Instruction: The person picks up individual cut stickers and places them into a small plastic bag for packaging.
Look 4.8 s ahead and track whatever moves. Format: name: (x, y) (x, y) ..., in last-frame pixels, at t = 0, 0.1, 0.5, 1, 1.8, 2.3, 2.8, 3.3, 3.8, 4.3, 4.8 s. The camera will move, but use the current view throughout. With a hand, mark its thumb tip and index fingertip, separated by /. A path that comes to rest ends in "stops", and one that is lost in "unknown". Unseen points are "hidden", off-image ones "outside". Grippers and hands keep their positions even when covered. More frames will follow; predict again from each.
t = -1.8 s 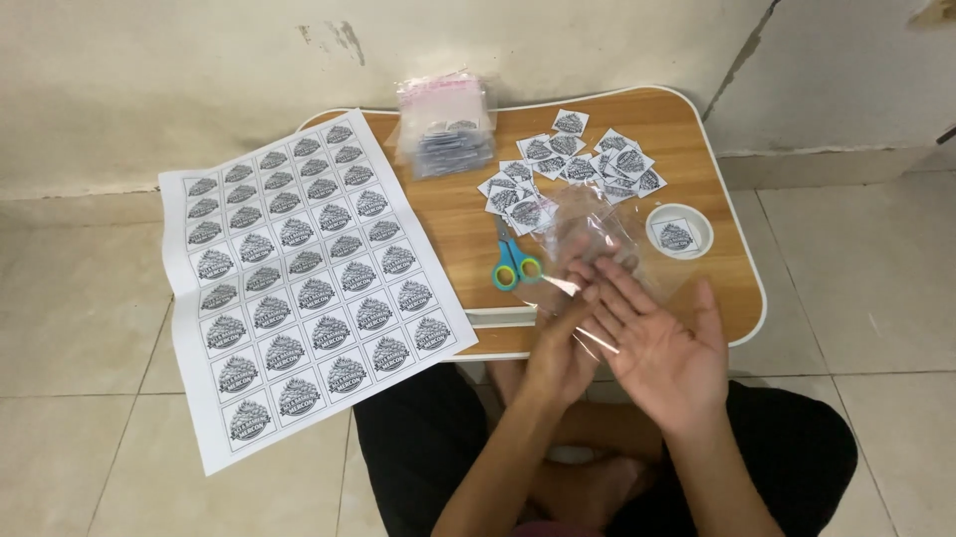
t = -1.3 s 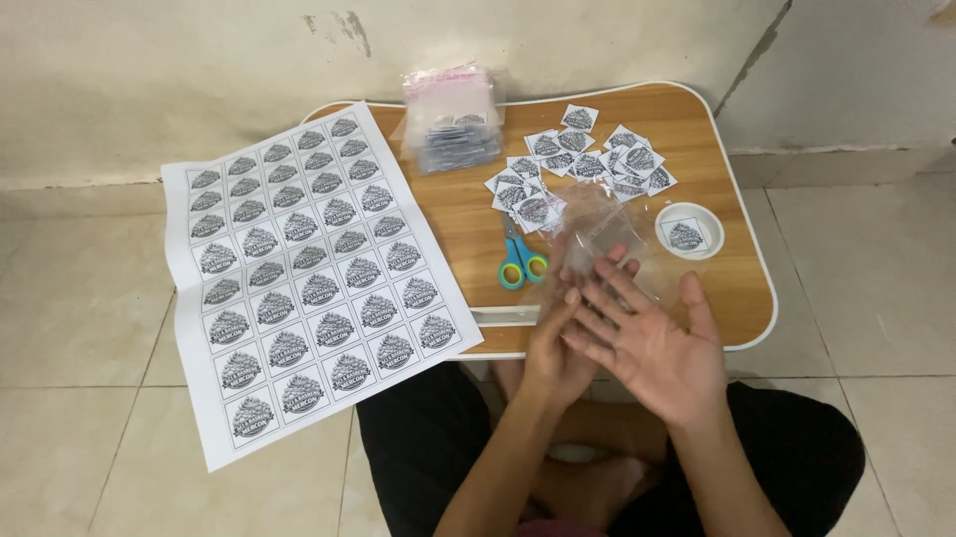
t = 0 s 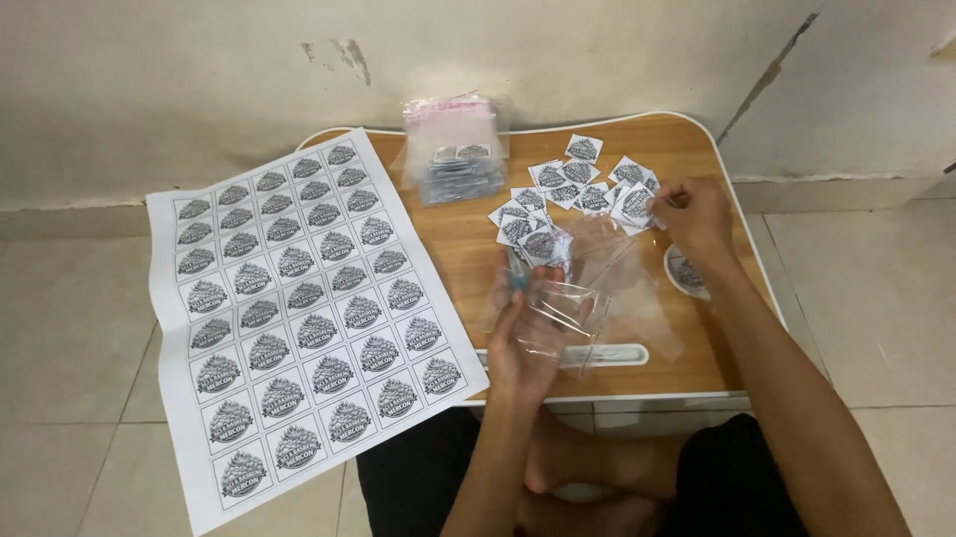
clear plastic bag: (556, 316) (555, 317) (548, 320) (548, 319) (553, 320) (556, 324) (557, 322) (554, 323) (565, 320) (583, 297) (624, 317)
square logo sticker: (636, 203) (641, 199) (660, 204) (629, 337) (572, 338) (569, 343) (526, 322) (532, 316) (544, 318) (574, 292) (601, 311)
left hand: (511, 285)/(519, 263) (509, 283)/(525, 262) (508, 289)/(533, 265) (513, 292)/(498, 251) (504, 296)/(504, 251) (497, 297)/(506, 255) (503, 298)/(510, 253) (501, 297)/(507, 247) (536, 306)/(534, 249) (561, 315)/(550, 250) (542, 291)/(555, 282)
right hand: (653, 210)/(657, 201) (657, 208)/(660, 201) (678, 213)/(687, 192) (648, 327)/(635, 315) (620, 384)/(613, 364) (604, 414)/(593, 363) (558, 405)/(538, 348) (641, 357)/(585, 345) (631, 331)/(566, 336) (655, 327)/(595, 315) (693, 344)/(632, 342)

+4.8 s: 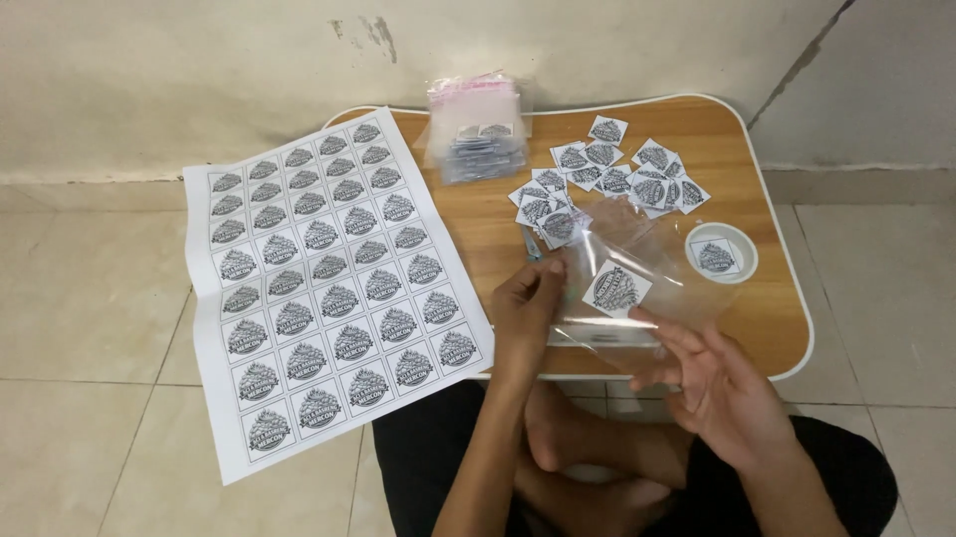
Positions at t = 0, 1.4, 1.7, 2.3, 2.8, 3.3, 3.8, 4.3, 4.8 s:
clear plastic bag: (639, 298) (655, 290) (698, 319) (669, 300) (572, 190) (469, 85) (476, 110) stops
square logo sticker: (615, 289) (601, 288) (643, 317) (626, 351) (541, 234) (461, 103) (468, 122) (469, 137) (469, 137)
left hand: (557, 271)/(571, 263) (580, 299)/(581, 290) (618, 329)/(615, 312) (609, 332)/(610, 329) (519, 225)/(523, 223) (437, 98)/(436, 115) (451, 100)/(445, 112) (542, 186)/(521, 133) (605, 327)/(609, 291)
right hand: (709, 328)/(647, 324) (641, 375)/(647, 334) (683, 346)/(666, 345) (669, 361)/(673, 326) (756, 295)/(746, 261) (796, 279)/(766, 262) (807, 281)/(774, 266) (755, 284)/(758, 263) (703, 302)/(721, 285)

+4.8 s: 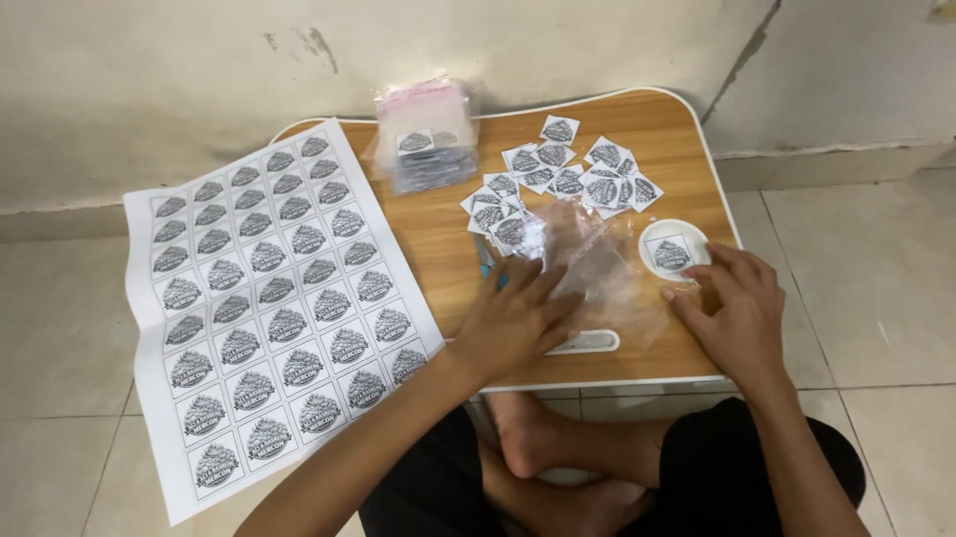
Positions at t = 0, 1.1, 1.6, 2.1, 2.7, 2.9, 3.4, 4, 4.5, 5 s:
clear plastic bag: (605, 286) (634, 289) (612, 328) (624, 320) (704, 323) (686, 319) (673, 324) (646, 303) (607, 298) (610, 297)
left hand: (570, 330)/(573, 293) (599, 300)/(596, 300) (638, 339)/(626, 345) (618, 344)/(621, 342) (670, 392)/(672, 339) (656, 369)/(648, 329) (631, 346)/(632, 331) (642, 368)/(626, 333) (617, 364)/(614, 323) (560, 339)/(563, 326)
right hand: (669, 299)/(686, 280) (704, 325)/(704, 313) (653, 338)/(650, 322) (645, 341)/(642, 320) (689, 342)/(682, 333) (684, 345)/(664, 331) (657, 351)/(649, 336) (638, 367)/(625, 336) (608, 365)/(622, 327) (583, 380)/(575, 354)

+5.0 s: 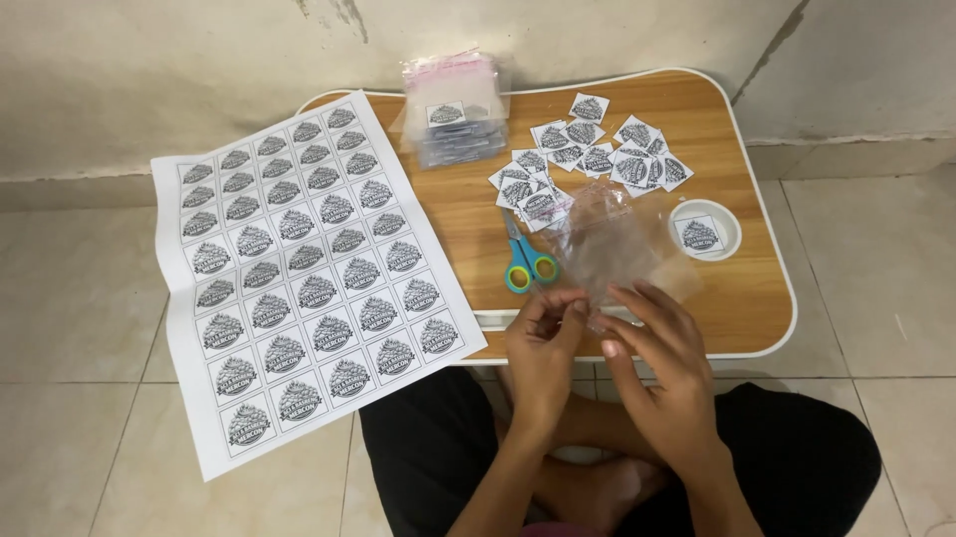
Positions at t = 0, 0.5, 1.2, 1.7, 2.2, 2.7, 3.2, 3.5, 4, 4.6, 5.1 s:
clear plastic bag: (635, 268) (619, 269) (621, 269) (652, 291) (633, 290) (624, 281) (643, 288) (648, 290) (657, 309) (635, 297) (631, 277)
left hand: (581, 311)/(584, 298) (580, 311)/(585, 300) (619, 332)/(616, 313) (631, 336)/(630, 304) (618, 325)/(614, 303) (610, 310)/(605, 303) (637, 335)/(645, 309) (644, 341)/(655, 312) (636, 309)/(592, 250) (625, 302)/(607, 273) (602, 274)/(595, 267)
right hand: (606, 347)/(599, 322) (608, 347)/(603, 329) (631, 327)/(635, 305) (654, 321)/(655, 309) (646, 333)/(639, 315) (662, 366)/(636, 327) (672, 354)/(656, 315) (672, 348)/(660, 320) (685, 330)/(687, 318) (671, 309)/(675, 298) (644, 291)/(646, 272)

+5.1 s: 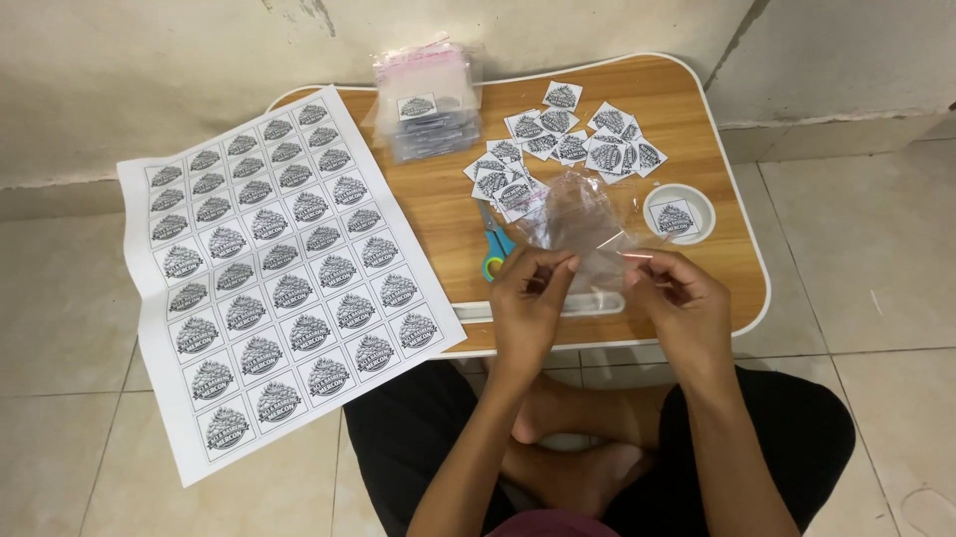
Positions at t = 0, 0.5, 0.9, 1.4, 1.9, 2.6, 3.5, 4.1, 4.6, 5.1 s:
clear plastic bag: (609, 265) (600, 275) (604, 275) (606, 274) (609, 279) (602, 294) (576, 271) (560, 261) (552, 281) (555, 281)
square logo sticker: hidden hidden hidden hidden hidden hidden hidden hidden (624, 149) (637, 175)
left hand: (580, 264)/(574, 257) (584, 266)/(581, 261) (575, 268)/(575, 264) (578, 255)/(587, 255) (574, 273)/(573, 263) (554, 271)/(559, 270) (526, 239)/(536, 205) (509, 239)/(507, 204) (503, 247)/(498, 210) (502, 249)/(499, 213)
right hand: (623, 278)/(624, 259) (615, 291)/(614, 272) (631, 277)/(628, 268) (632, 288)/(617, 252) (662, 286)/(636, 251) (667, 286)/(612, 257) (655, 283)/(598, 257) (645, 181)/(646, 154) (618, 164)/(625, 150) (646, 191)/(656, 146)

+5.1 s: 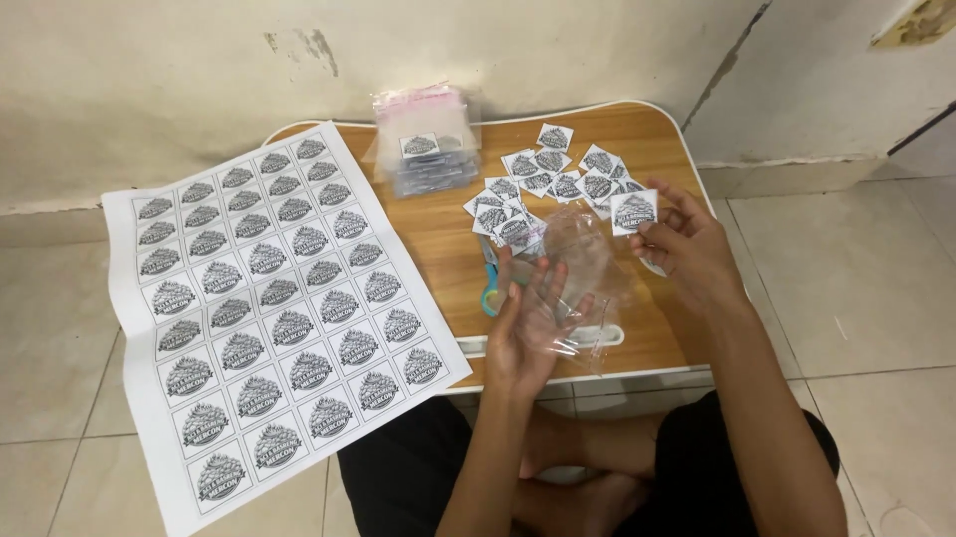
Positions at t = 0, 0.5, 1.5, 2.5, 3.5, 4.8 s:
clear plastic bag: (562, 313) (551, 315) (559, 304) (558, 305) (566, 311) (638, 299)
square logo sticker: (633, 212) (684, 260) (612, 322) (617, 317) (557, 294) (625, 290)
left hand: (512, 284)/(503, 247) (510, 288)/(500, 248) (534, 294)/(508, 244) (516, 283)/(498, 246) (527, 284)/(524, 246) (575, 287)/(573, 284)
right hand: (643, 227)/(650, 185) (685, 267)/(709, 237) (624, 344)/(621, 316) (635, 329)/(651, 317) (602, 332)/(589, 306) (695, 313)/(659, 300)

